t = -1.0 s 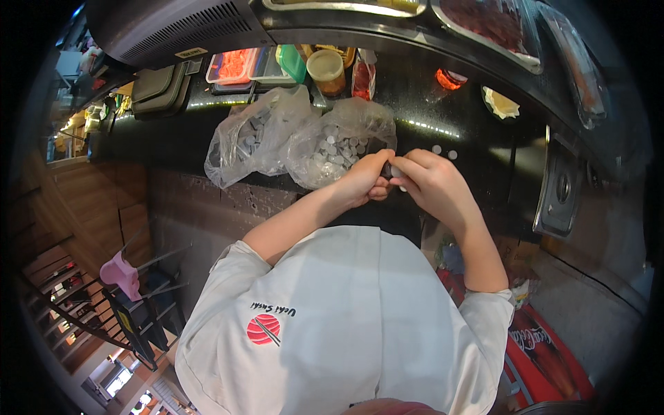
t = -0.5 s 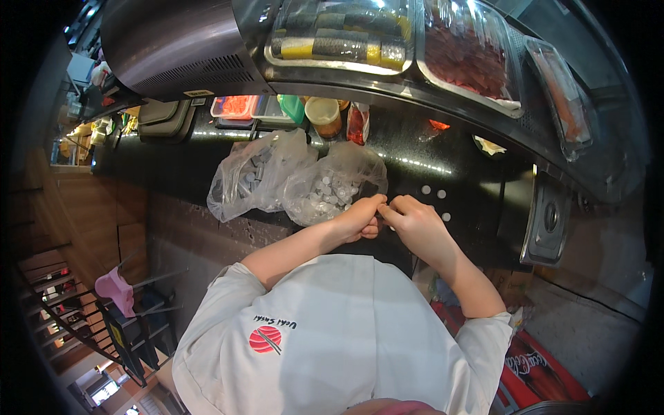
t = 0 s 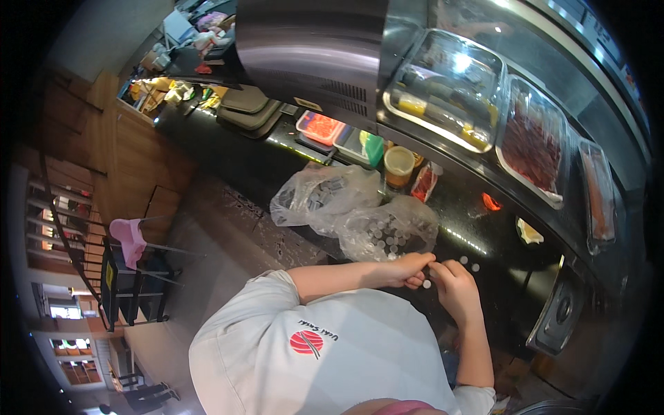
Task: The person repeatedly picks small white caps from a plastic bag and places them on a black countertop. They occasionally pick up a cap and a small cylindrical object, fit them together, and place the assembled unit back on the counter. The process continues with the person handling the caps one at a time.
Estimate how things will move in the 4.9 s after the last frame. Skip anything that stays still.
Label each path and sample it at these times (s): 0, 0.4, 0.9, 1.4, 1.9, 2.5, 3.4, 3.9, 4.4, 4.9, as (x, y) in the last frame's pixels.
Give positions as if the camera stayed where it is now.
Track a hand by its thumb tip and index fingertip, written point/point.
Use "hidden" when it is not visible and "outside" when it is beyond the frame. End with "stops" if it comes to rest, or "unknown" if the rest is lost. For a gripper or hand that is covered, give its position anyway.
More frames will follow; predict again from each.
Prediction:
small white-capped sauce bottle: (427, 270) (425, 262) (436, 280) (462, 308) (458, 294) (455, 294) stops
small white-capped sauce bottle: (464, 259) (464, 259) (464, 259) (464, 259) (464, 259) (464, 259) (465, 260) (455, 274) hidden hidden
small white-capped sauce bottle: (475, 267) (475, 267) (475, 267) (475, 267) (475, 267) (466, 266) (454, 266) (458, 281) stops
small white-capped sauce bottle: (475, 291) (475, 291) (475, 291) (475, 291) (475, 291) (475, 291) (475, 291) (475, 291) (461, 301) (458, 300)
small white-capped sauce bottle: hidden (462, 277) (462, 277) (462, 277) (462, 277) (462, 277) (449, 283) (448, 278) (455, 283) hidden
left hand: (432, 255)/(428, 268) (422, 249)/(422, 255) (435, 268)/(431, 271) (429, 293)/(448, 275) (415, 291)/(443, 258) (426, 281)/(445, 270) (460, 262)/(466, 250) (457, 266)/(453, 264) (446, 298)/(470, 277) (451, 294)/(468, 277)
right hand: (431, 277)/(437, 264) (423, 266)/(424, 270) (432, 282)/(433, 278) (456, 305)/(463, 306) (454, 294)/(461, 292) (470, 261)/(471, 260) (455, 267)/(454, 267) (443, 352)/(441, 347) (356, 355)/(354, 354) (305, 353)/(305, 348)

